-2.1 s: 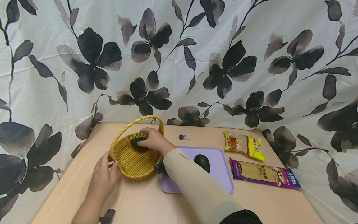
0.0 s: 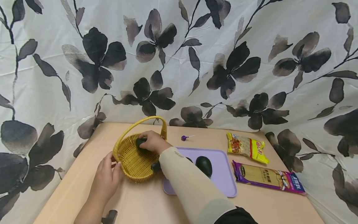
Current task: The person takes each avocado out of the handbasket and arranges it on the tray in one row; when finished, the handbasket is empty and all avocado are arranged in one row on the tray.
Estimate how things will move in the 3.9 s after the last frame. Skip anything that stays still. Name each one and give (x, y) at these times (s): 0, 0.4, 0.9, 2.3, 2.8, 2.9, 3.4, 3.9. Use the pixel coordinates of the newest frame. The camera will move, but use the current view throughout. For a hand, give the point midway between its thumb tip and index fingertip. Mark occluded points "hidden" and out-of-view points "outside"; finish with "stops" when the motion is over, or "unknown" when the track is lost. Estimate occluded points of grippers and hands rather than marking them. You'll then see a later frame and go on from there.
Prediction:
dark green avocado: (143, 144) (142, 142) (144, 142) (184, 149) (200, 152) (203, 153) (217, 159) (222, 163)
right hand: (137, 143) (137, 139) (138, 139) (182, 147) (198, 150) (202, 151) (217, 156) (221, 160)

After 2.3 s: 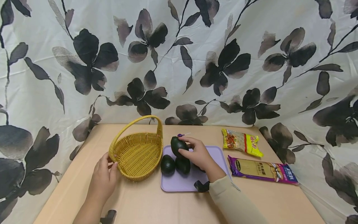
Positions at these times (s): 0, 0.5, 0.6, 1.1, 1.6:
dark green avocado: (179, 147) (195, 149) (198, 150) (212, 155) (217, 159)
right hand: (177, 144) (193, 147) (197, 148) (212, 152) (216, 156)

